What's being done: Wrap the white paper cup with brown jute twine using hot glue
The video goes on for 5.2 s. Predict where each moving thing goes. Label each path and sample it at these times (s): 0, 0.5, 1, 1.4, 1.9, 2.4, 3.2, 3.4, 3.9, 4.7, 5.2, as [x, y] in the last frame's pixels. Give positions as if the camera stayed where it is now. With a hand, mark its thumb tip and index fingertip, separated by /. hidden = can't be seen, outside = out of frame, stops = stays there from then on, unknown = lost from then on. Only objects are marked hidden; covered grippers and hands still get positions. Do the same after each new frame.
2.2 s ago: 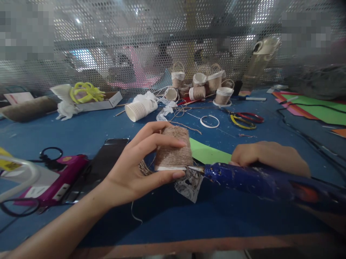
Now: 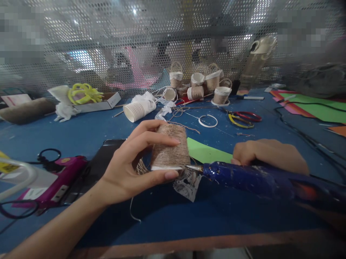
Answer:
twine-wrapped paper cup: [171, 148] [170, 147] [167, 145] [170, 146] [167, 145] [171, 148] [168, 145] [168, 146] [162, 139] [164, 142] [181, 158]
blue hot glue gun: [272, 184] [273, 184] [273, 181] [274, 184] [273, 184] [277, 187] [276, 185] [277, 185] [264, 169] [210, 159] [219, 168]
left hand: [176, 172]/[176, 146] [176, 171]/[175, 144] [169, 166]/[172, 139] [173, 176]/[175, 143] [170, 174]/[171, 139] [172, 179]/[174, 142] [169, 175]/[171, 138] [168, 175]/[170, 139] [154, 165]/[154, 127] [162, 168]/[161, 131] [182, 185]/[183, 152]
right hand: [241, 165]/[246, 172] [236, 161]/[248, 172] [241, 164]/[246, 170] [240, 165]/[250, 174] [239, 168]/[248, 172] [240, 166]/[250, 173] [239, 165]/[252, 175] [240, 169]/[252, 175] [233, 164]/[245, 165] [221, 162]/[206, 148] [201, 190]/[207, 176]

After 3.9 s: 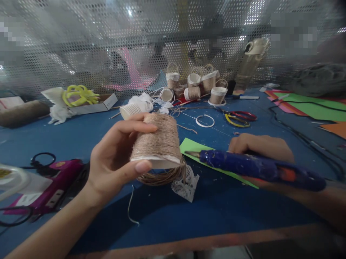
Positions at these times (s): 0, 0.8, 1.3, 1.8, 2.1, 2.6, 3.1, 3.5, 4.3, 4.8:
twine-wrapped paper cup: [158, 140] [160, 143] [178, 159] [173, 151] [175, 154] [176, 156] [179, 159] [181, 162] [186, 172] [186, 171]
blue hot glue gun: [258, 168] [207, 159] [215, 167] stops
left hand: [150, 167]/[149, 129] [158, 170]/[157, 132] [179, 186]/[180, 153] [177, 177]/[175, 147] [180, 179]/[177, 148] [180, 180]/[179, 150] [183, 191]/[181, 153] [186, 197]/[184, 158] [191, 216]/[188, 169] [186, 209]/[185, 168]
right hand: [229, 163]/[241, 164] [218, 162]/[203, 148] [199, 190]/[204, 176] [213, 175]/[218, 181] [216, 167]/[221, 176] [210, 170]/[218, 179] [209, 173]/[219, 183] [206, 176]/[217, 185] [208, 191]/[221, 200] [210, 194]/[222, 200]

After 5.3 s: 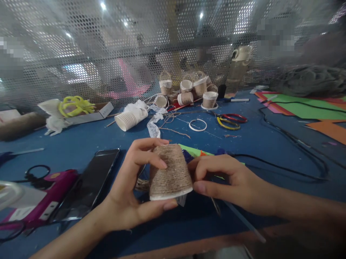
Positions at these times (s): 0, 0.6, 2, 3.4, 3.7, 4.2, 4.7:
twine-wrapped paper cup: [170, 172] [170, 166] [170, 169] [176, 189] [175, 189] [173, 185] [168, 185]
blue hot glue gun: [203, 158] [203, 158] [203, 158] [201, 164] [203, 158] [207, 140] [224, 134]
left hand: [174, 200]/[163, 168] [169, 188]/[173, 160] [172, 194]/[173, 161] [181, 212]/[190, 177] [180, 212]/[189, 178] [181, 218]/[184, 173] [182, 213]/[182, 167]
right hand: [192, 189]/[205, 195] [191, 181]/[201, 189] [202, 159]/[199, 163] [216, 165]/[201, 161] [207, 162]/[204, 158] [204, 146]/[205, 144] [209, 142]/[211, 143]

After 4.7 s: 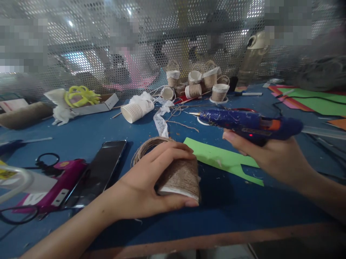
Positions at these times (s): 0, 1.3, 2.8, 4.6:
twine-wrapped paper cup: [180, 178] [184, 181] [182, 162] [181, 155]
blue hot glue gun: [249, 125] [256, 148] [254, 179] [242, 135]
left hand: [196, 207]/[196, 160] [197, 211]/[199, 162] [181, 180]/[156, 112] [184, 166]/[181, 128]
right hand: [225, 135]/[227, 136] [222, 154]/[231, 157] [228, 160]/[229, 164] [218, 142]/[231, 145]

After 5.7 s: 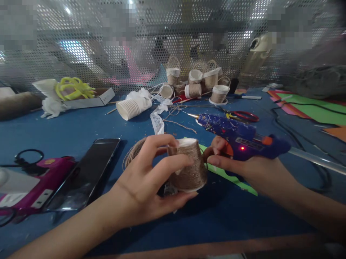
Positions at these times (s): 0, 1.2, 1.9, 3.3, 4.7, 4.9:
twine-wrapped paper cup: [187, 166] [183, 165] [187, 187] [171, 173] [170, 168] [168, 166]
blue hot glue gun: [242, 137] [254, 122] [251, 122] [274, 143] [267, 166] [268, 163]
left hand: [188, 189]/[194, 164] [174, 169]/[173, 125] [179, 196]/[193, 151] [179, 166]/[180, 147] [182, 169]/[175, 144] [178, 161]/[174, 142]
right hand: [205, 154]/[216, 153] [224, 133]/[225, 136] [220, 135]/[221, 138] [225, 152]/[241, 159] [227, 166]/[250, 170] [228, 162]/[253, 168]

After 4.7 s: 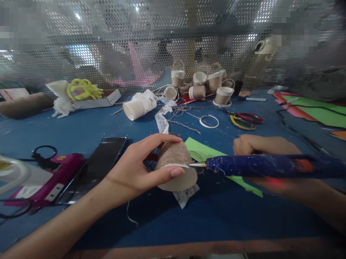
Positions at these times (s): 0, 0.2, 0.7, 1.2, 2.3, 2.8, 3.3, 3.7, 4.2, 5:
twine-wrapped paper cup: [176, 165] [175, 163] [176, 161] [172, 157] [161, 142] [183, 161] [182, 157] [183, 157] [186, 161] [189, 164]
blue hot glue gun: [273, 166] [274, 163] [275, 165] [278, 164] [222, 142] [210, 148] stops
left hand: [189, 166]/[181, 144] [185, 158]/[180, 141] [186, 160]/[180, 139] [176, 153]/[177, 134] [155, 136]/[160, 118] [193, 193]/[191, 140] [190, 186]/[189, 145] [189, 187]/[188, 148] [190, 193]/[189, 151] [189, 202]/[191, 155]
right hand: [232, 166]/[256, 170] [233, 162]/[258, 168] [231, 162]/[257, 168] [233, 160]/[261, 167] [223, 152]/[216, 132] [207, 175]/[198, 152] [217, 172]/[218, 173] [215, 172]/[221, 176] [213, 175]/[221, 180] [210, 177]/[219, 184]

